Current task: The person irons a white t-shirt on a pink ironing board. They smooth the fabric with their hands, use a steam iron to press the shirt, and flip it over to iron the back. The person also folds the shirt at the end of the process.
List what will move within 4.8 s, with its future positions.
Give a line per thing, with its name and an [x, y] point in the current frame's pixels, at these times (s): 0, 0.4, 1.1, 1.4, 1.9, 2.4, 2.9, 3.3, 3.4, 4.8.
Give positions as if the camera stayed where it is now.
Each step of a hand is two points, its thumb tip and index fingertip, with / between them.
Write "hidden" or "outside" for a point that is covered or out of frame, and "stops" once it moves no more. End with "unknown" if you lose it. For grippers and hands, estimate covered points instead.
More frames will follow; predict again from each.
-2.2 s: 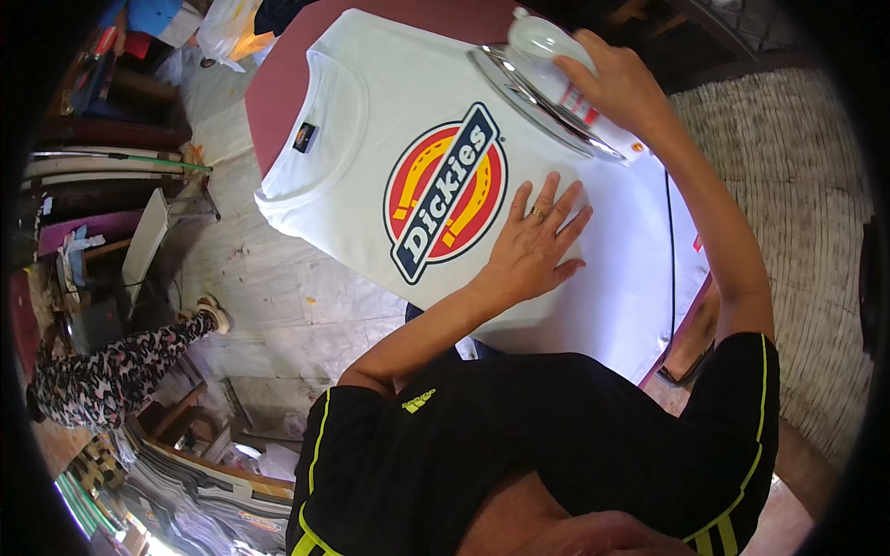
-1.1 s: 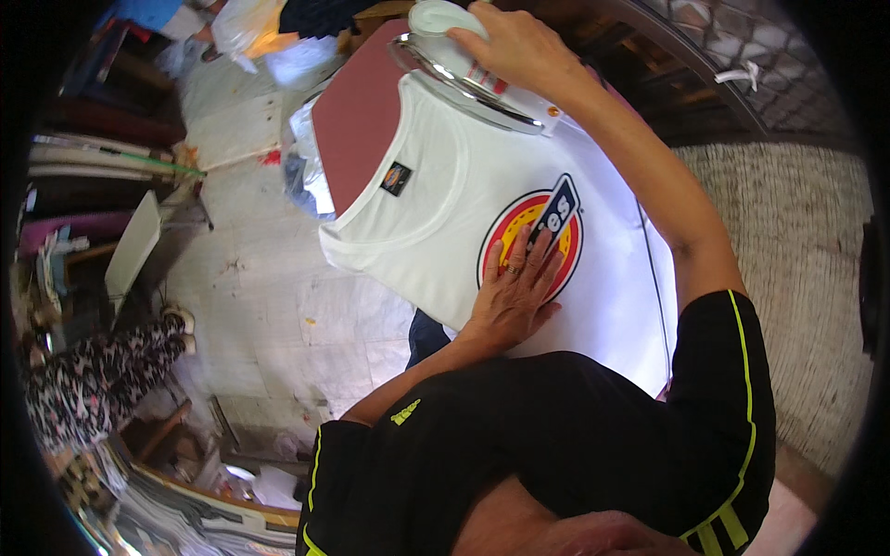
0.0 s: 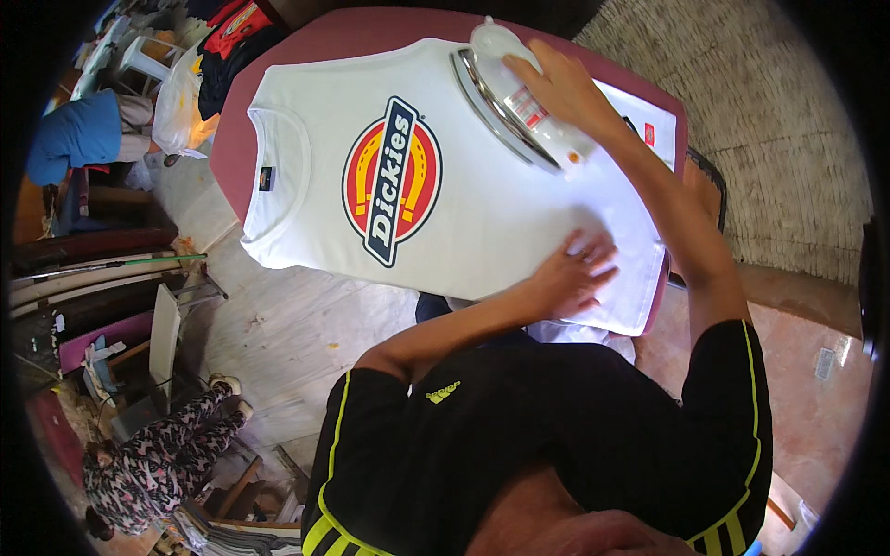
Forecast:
white steam iron: [517, 100] [515, 124] [615, 147] [631, 148] [665, 178] [642, 177] [542, 253] [518, 254] [533, 239] [710, 230]
left hand: [592, 306]/[611, 273] [466, 214]/[434, 174] [479, 229]/[453, 183] [515, 217]/[504, 165] [552, 207]/[551, 153] [550, 196]/[540, 143] [472, 286]/[438, 251] [443, 286]/[421, 257] [453, 290]/[442, 267] [479, 333]/[484, 310]
right hand: [507, 61]/[527, 66] [491, 77]/[510, 80] [617, 122]/[631, 109] [640, 117]/[654, 115] [684, 153]/[693, 159] [658, 146]/[665, 135] [535, 234]/[553, 222] [512, 248]/[530, 227] [530, 228]/[549, 210] [610, 107]/[614, 83]

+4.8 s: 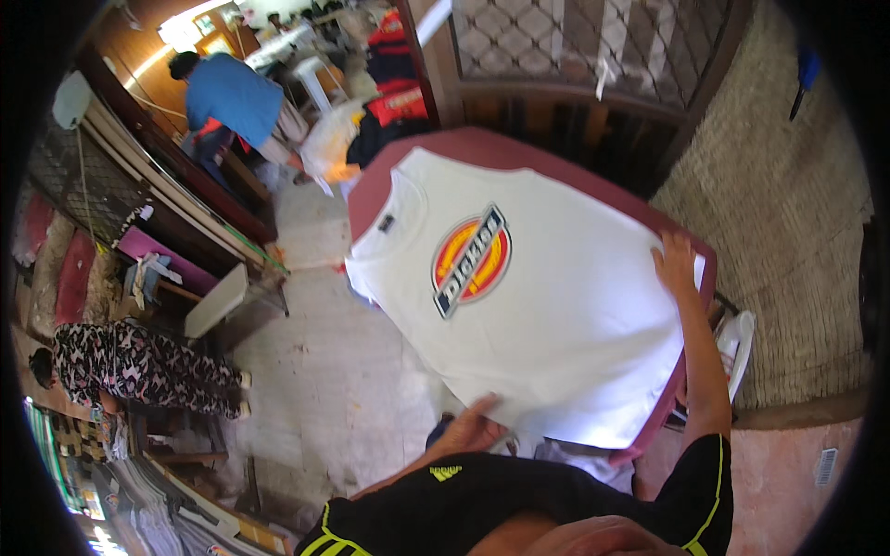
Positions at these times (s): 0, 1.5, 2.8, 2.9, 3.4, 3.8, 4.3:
white sleeveless Dickies shirt: [503, 288] [591, 162] [536, 313] [537, 316] [533, 324] stops
left hand: [490, 401]/[502, 389] [394, 52]/[421, 31] [414, 264]/[415, 256] [412, 267]/[413, 257] [504, 178]/[503, 161] [508, 179]/[503, 177] [516, 177]/[511, 177]

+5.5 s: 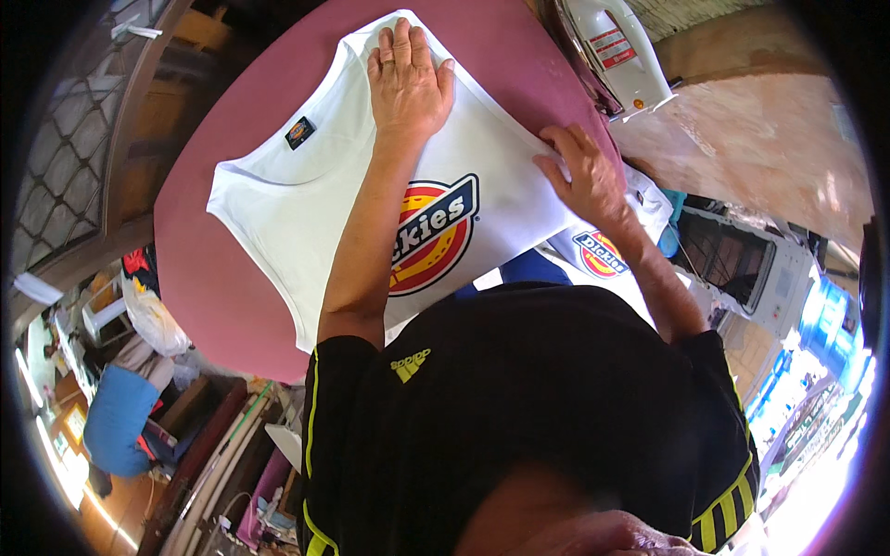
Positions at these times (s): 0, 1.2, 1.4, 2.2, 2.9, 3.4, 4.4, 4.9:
white steam iron: [612, 50] [612, 50] [612, 50] [612, 50] [612, 47] [519, 138] [445, 68] [572, 176]
left hand: [454, 63]/[421, 28] [342, 425]/[327, 423] [352, 436]/[342, 436] [443, 278]/[438, 257] [396, 41]/[380, 16] [398, 17]/[391, 16] [357, 40]/[352, 36] [381, 20]/[360, 16]
right hand: [543, 158]/[548, 139] [530, 92]/[546, 58] [465, 118]/[466, 77] [647, 84]/[676, 59] [611, 12]/[615, 29] [536, 145]/[554, 116] [420, 20]/[447, 4] [576, 163]/[588, 130]

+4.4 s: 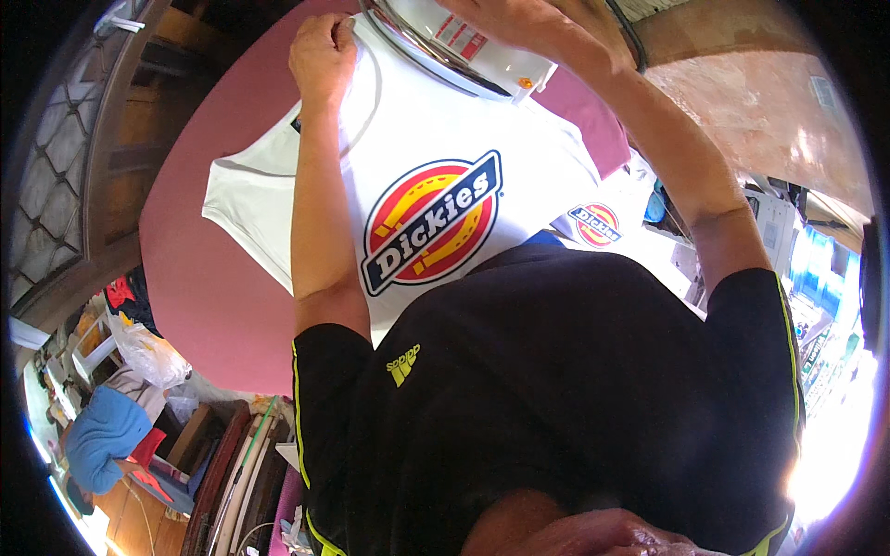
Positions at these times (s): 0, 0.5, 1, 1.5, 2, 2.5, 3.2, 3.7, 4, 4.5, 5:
white steam iron: [459, 42] [583, 140] [555, 104] [555, 105] [552, 105] [517, 100] [477, 39] [465, 46] [434, 25] [420, 93] [367, 151]
left hand: [352, 22]/[345, 19] [374, 3]/[350, 0] [579, 196]/[584, 185] [581, 186]/[579, 184] [593, 196]/[593, 184] [466, 168]/[469, 158] [339, 30]/[341, 20] [327, 30]/[323, 26] [338, 101]/[311, 88] [281, 165]/[238, 167] [252, 180]/[223, 168]
right hand: outside [588, 128]/[594, 98] [540, 85]/[541, 58] [539, 76]/[534, 54] [535, 78]/[531, 49] [509, 75]/[504, 56] [476, 11]/outside [471, 25]/[441, 6] outside [437, 72]/[412, 54] [374, 139]/[362, 108]

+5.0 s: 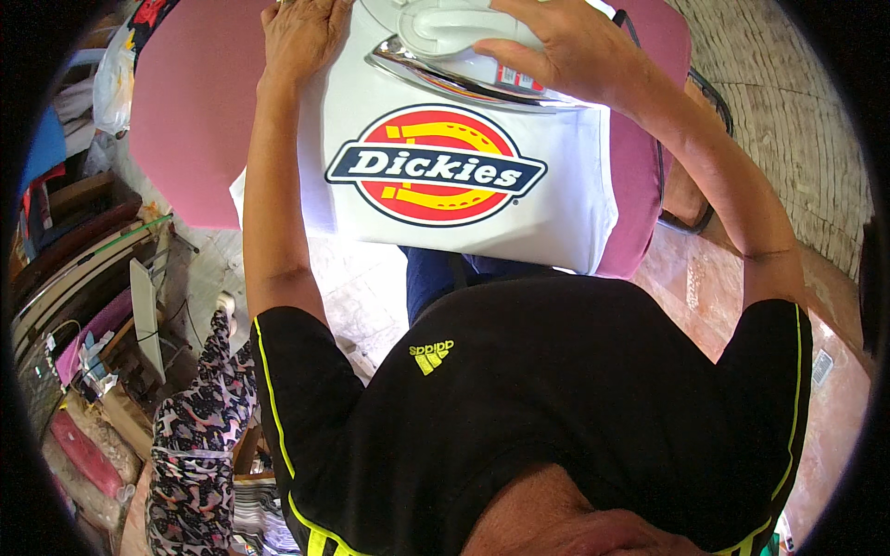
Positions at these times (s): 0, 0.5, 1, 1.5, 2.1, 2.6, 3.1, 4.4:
white steam iron: [473, 58] [476, 50] [393, 32] [381, 12] outside [350, 4] outside [330, 6]
left hand: outside outside outside outside outside outside outside [254, 170]/[245, 181]
right hand: [490, 56]/[505, 30] [487, 43]/[494, 15] [390, 32]/[408, 5] outside outside outside outside outside

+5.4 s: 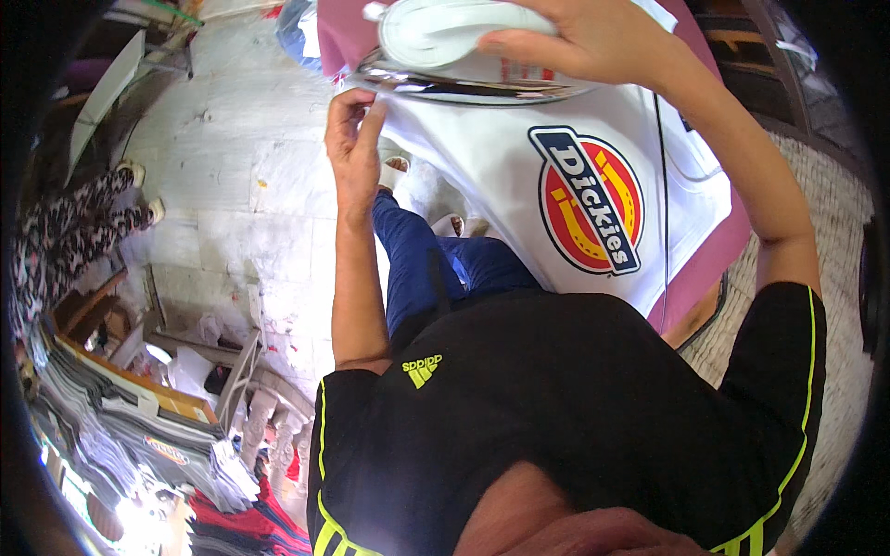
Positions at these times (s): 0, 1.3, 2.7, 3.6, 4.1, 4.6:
white steam iron: [473, 53] [718, 149] [683, 227] [698, 236] stops
left hand: [379, 107]/[374, 94] [618, 293]/[647, 255] [594, 137]/[616, 79] [590, 129]/[616, 78] [583, 124]/[614, 74] [704, 156]/[721, 148]
right hand: [491, 51]/[504, 28] [740, 147]/[733, 141] [700, 254]/[710, 237] [713, 238]/[718, 233] [745, 216]/[732, 218] [721, 230]/[730, 231]

